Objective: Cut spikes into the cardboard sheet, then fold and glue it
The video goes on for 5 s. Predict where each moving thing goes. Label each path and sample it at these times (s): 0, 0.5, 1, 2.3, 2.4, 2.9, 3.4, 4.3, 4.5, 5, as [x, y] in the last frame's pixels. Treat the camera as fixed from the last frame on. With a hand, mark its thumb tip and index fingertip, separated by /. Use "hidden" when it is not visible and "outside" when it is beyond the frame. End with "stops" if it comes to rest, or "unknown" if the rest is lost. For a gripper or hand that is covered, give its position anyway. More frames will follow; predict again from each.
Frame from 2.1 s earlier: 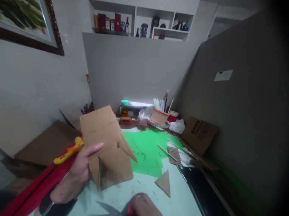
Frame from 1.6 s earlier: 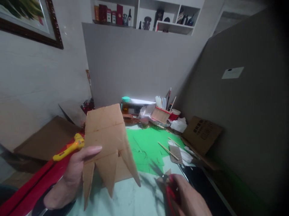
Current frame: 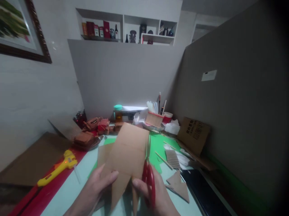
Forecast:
spiked cardboard sheet: [126, 161] [121, 157] [117, 155] [135, 146] [137, 141] [121, 152] [125, 154] [102, 141] [108, 144] [109, 145]
red-handled scissors: [148, 168] [142, 171] [142, 175] [171, 160] [171, 163] [152, 175] [160, 173] [133, 196] stops
left hand: [120, 168]/[123, 158] [117, 164]/[120, 156] [112, 162]/[112, 150] [102, 155]/[103, 154] [114, 163]/[115, 160] [122, 168]/[124, 170] [120, 173]/[126, 160] [103, 161]/[104, 154] [110, 163]/[111, 160] [112, 163]/[112, 161]
right hand: [135, 181]/[135, 164] [129, 192]/[131, 174] [124, 198]/[132, 182] [160, 157]/[158, 155] [159, 158]/[158, 154] [139, 177]/[140, 178] [142, 176]/[141, 172] [124, 215]/[129, 215] outside/[130, 211] outside/[131, 209]

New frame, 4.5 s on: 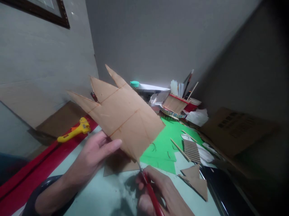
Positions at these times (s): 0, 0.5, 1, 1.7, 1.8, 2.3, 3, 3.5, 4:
spiked cardboard sheet: [123, 117] [123, 118] [126, 120] [127, 123] [126, 121] [124, 118] [120, 115] [121, 117] [123, 118]
red-handled scissors: [145, 179] [146, 178] [147, 176] [148, 174] [148, 175] [145, 175] [140, 175] [140, 173] [143, 175]
left hand: [123, 139]/[124, 135] [125, 139]/[126, 137] [130, 141]/[127, 144] [133, 143]/[128, 143] [132, 143]/[129, 142] [131, 142]/[130, 145] [128, 140]/[126, 147] [122, 134]/[121, 137] [125, 139]/[124, 141]
right hand: [135, 197]/[140, 190] [136, 198]/[141, 189] [139, 193]/[143, 190] [138, 180]/[143, 193] [136, 185]/[146, 198] [131, 187]/[144, 188] [133, 177]/[142, 190] [134, 180]/[143, 190] [132, 187]/[146, 192]

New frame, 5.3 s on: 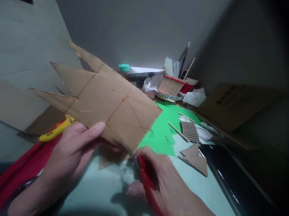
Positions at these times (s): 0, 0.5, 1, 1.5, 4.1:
spiked cardboard sheet: [105, 107] [110, 106] [109, 106] [109, 106] [120, 117]
red-handled scissors: [139, 163] [141, 167] [138, 165] [138, 160] [142, 177]
left hand: [111, 127]/[114, 135] [114, 134]/[120, 134] [112, 131]/[115, 135] [112, 129]/[118, 150] [125, 140]/[128, 153]
right hand: [123, 189]/[137, 166] [123, 195]/[139, 184] [128, 175]/[137, 178] [126, 176]/[144, 177] [125, 185]/[123, 167]

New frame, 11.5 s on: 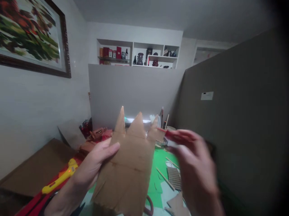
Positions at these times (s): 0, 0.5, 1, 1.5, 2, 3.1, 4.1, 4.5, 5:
spiked cardboard sheet: [129, 163] [140, 174] [116, 146] [102, 140] [110, 145] [121, 149] [121, 150] [120, 148] [120, 147]
red-handled scissors: [149, 207] [149, 207] [128, 206] [134, 176] [127, 185] [132, 192] [134, 191] [132, 191] [133, 189]
left hand: [123, 146]/[128, 138] [133, 187]/[135, 177] [113, 162]/[113, 154] [100, 156]/[100, 146] [110, 165]/[107, 159] [121, 176]/[119, 180] [119, 178]/[111, 180] [119, 175]/[115, 181] [119, 175]/[117, 181]

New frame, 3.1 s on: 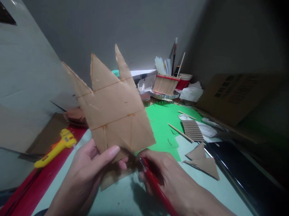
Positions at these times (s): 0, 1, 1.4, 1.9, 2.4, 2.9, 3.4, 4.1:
spiked cardboard sheet: [114, 109] [116, 111] [113, 108] [112, 107] [118, 114] [119, 116] [118, 117] [124, 117]
red-handled scissors: [144, 165] [147, 166] [143, 164] [144, 162] [144, 168] [143, 170] [145, 173] [148, 178]
left hand: [122, 145]/[121, 149] [121, 149]/[109, 152] [119, 145]/[115, 151] [119, 144]/[118, 151] [122, 144]/[122, 141] [125, 148]/[126, 149] [124, 145]/[125, 148] [129, 152]/[128, 169]
right hand: [145, 175]/[147, 178] [132, 182]/[145, 179] [137, 172]/[145, 180] [136, 170]/[142, 163] [131, 181]/[145, 188] [133, 181]/[146, 187] [131, 176]/[145, 183] [135, 191]/[127, 179]

